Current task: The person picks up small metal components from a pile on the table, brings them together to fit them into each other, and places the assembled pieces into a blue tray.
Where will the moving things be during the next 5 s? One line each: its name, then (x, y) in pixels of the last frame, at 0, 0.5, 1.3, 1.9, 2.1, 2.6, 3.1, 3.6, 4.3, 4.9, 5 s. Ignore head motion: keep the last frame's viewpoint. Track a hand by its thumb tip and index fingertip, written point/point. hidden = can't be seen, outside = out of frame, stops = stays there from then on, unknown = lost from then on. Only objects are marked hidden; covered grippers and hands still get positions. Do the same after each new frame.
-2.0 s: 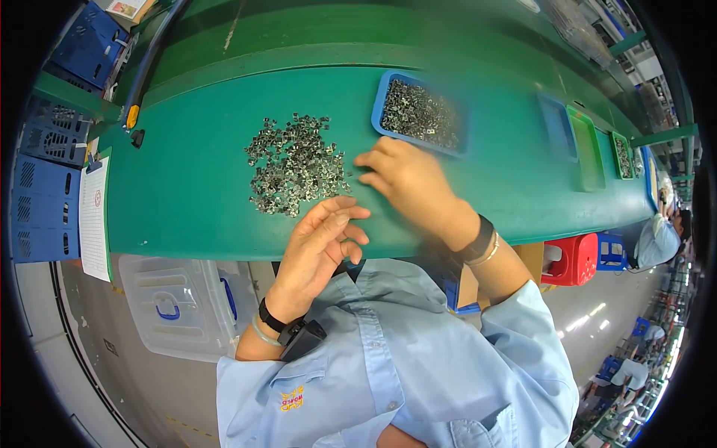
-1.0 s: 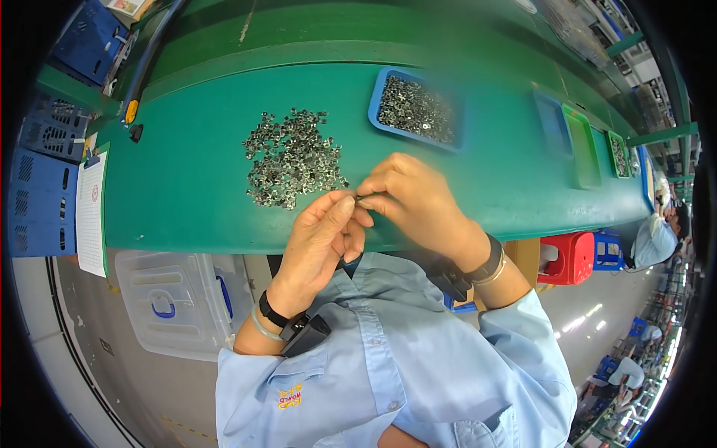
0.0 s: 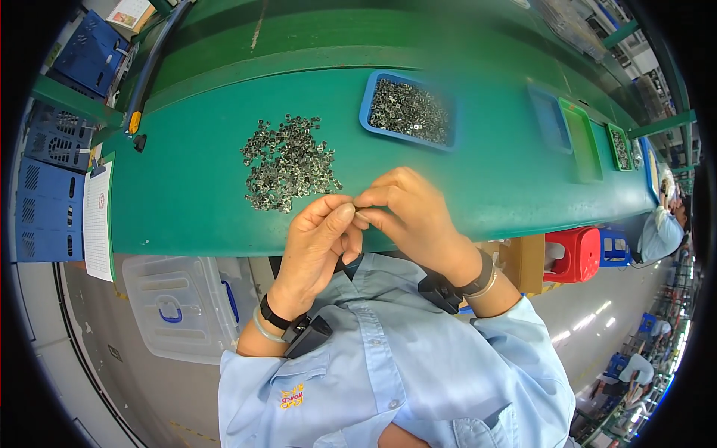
small metal component: (356, 208) (361, 212) (363, 212) (367, 214) (367, 214) (368, 226) hidden hidden hidden hidden hidden
small metal component: hidden hidden hidden hidden hidden hidden hidden (334, 149) (357, 172) (355, 192) (354, 197)
left hand: (343, 205)/(356, 205) (346, 206)/(361, 209) (351, 207)/(359, 210) (352, 210)/(359, 212) (351, 209)/(357, 213) (353, 220)/(360, 224) (349, 208)/(360, 208) (312, 201)/(322, 182) (350, 171)/(359, 171) (342, 187)/(354, 189) (340, 192)/(353, 194)
right hand: (364, 213)/(364, 202) (370, 217)/(372, 205) (372, 215)/(375, 206) (373, 220)/(374, 211) (373, 220)/(375, 210) (373, 230)/(376, 221) (407, 162)/(407, 156) (341, 155)/(339, 145) (366, 174)/(369, 167) (365, 196)/(364, 185) (364, 201)/(364, 190)

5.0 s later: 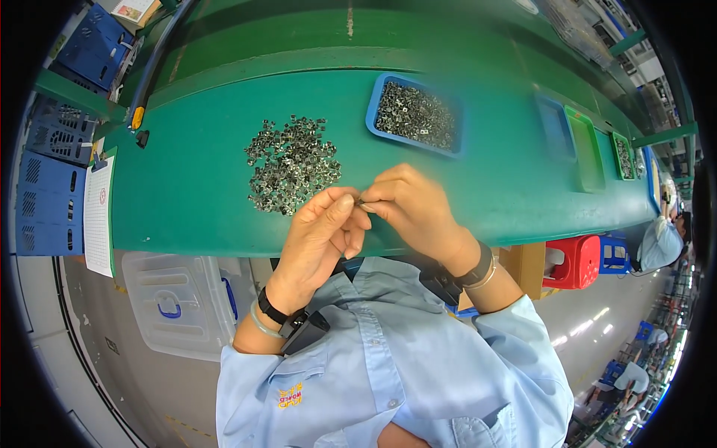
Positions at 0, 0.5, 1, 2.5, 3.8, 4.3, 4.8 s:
small metal component: (358, 202) (363, 215) (367, 215) (362, 213) (368, 217) stops
left hand: (345, 197)/(358, 199) (349, 210)/(359, 216) (358, 211)/(367, 214) (350, 208)/(361, 212) (358, 211)/(365, 219) stops

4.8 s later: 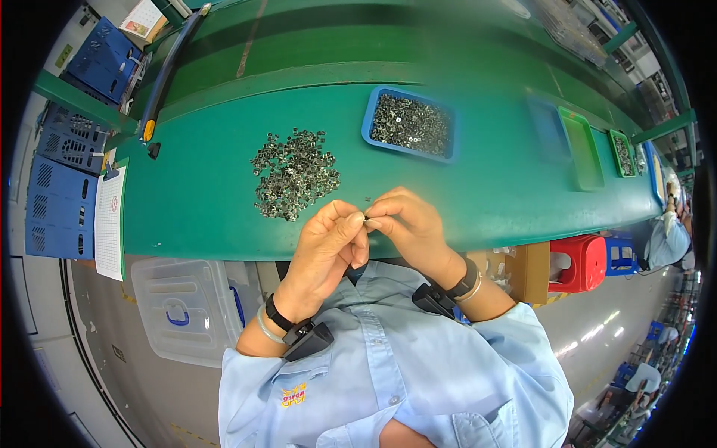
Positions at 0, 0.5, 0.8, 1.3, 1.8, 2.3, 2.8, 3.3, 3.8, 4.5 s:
small metal component: (367, 199) (367, 199) (367, 199) (367, 199) (363, 210) (358, 222) (362, 225) stops
left hand: (354, 212)/(359, 220) (353, 213)/(360, 222) (358, 212)/(368, 216) (328, 211)/(338, 207) (349, 213)/(359, 215) (348, 219)/(361, 223) (347, 221)/(356, 225) stops

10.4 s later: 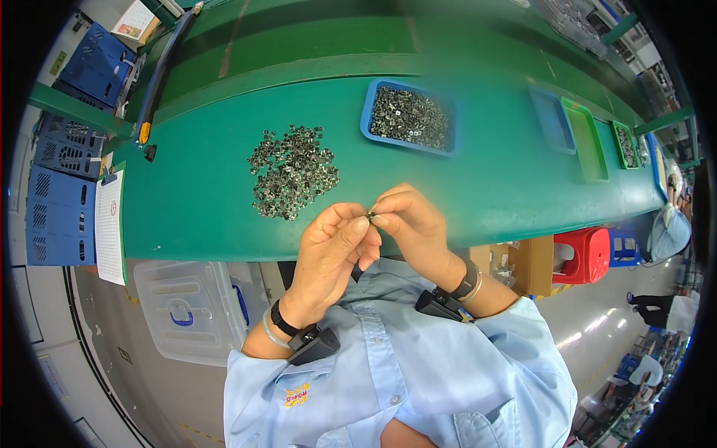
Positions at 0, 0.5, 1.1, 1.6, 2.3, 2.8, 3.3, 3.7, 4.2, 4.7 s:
small metal component: hidden hidden hidden hidden (373, 176) (366, 196) (363, 203) (362, 209) (368, 217) (385, 212)
left hand: (358, 219)/(367, 215) (359, 222)/(366, 216) (353, 220)/(367, 216) (341, 220)/(344, 202) (322, 210)/(324, 195) (357, 197)/(366, 192) (353, 203)/(365, 198) (353, 210)/(362, 206) (360, 218)/(369, 212) (376, 212)/(385, 211)
right hand: (374, 220)/(377, 213) (374, 222)/(377, 217) (389, 211)/(391, 202) (366, 150)/(353, 138) (385, 179)/(384, 169) (373, 201)/(373, 186) (369, 210)/(367, 194) (368, 217)/(363, 202) (376, 222)/(375, 210) (394, 217)/(394, 206)

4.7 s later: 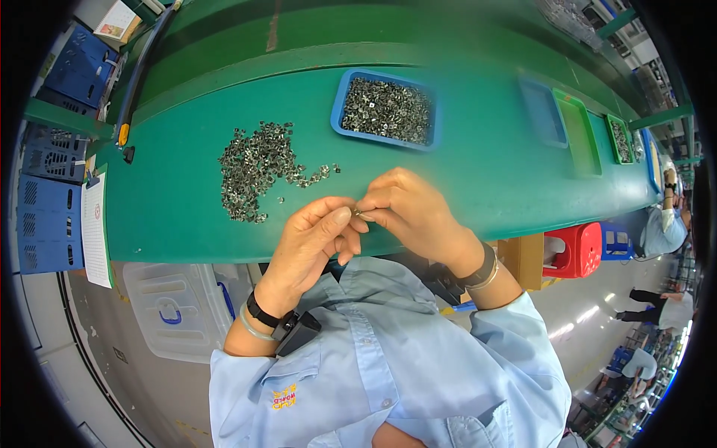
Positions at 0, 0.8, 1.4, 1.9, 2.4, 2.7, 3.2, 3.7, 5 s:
small metal component: (355, 212) (350, 219) (353, 220) (347, 231) (349, 225) (349, 224) (356, 214) hidden hidden
small metal component: (337, 170) (337, 170) (337, 170) (337, 170) (337, 170) (337, 170) (337, 170) (337, 170) (346, 213)
left hand: (345, 213)/(356, 210) (340, 215)/(341, 219) (333, 214)/(341, 218) (329, 225)/(339, 226) (332, 221)/(340, 224) (334, 222)/(343, 225) (342, 216)/(349, 219) (303, 214)/(313, 218) (335, 212)/(344, 213)
right hand: (366, 217)/(365, 206) (357, 223)/(356, 210) (356, 225)/(359, 213) (354, 232)/(355, 225) (353, 230)/(355, 221) (353, 227)/(355, 219) (366, 210)/(368, 203) (357, 171)/(359, 160) (353, 221)/(353, 209)

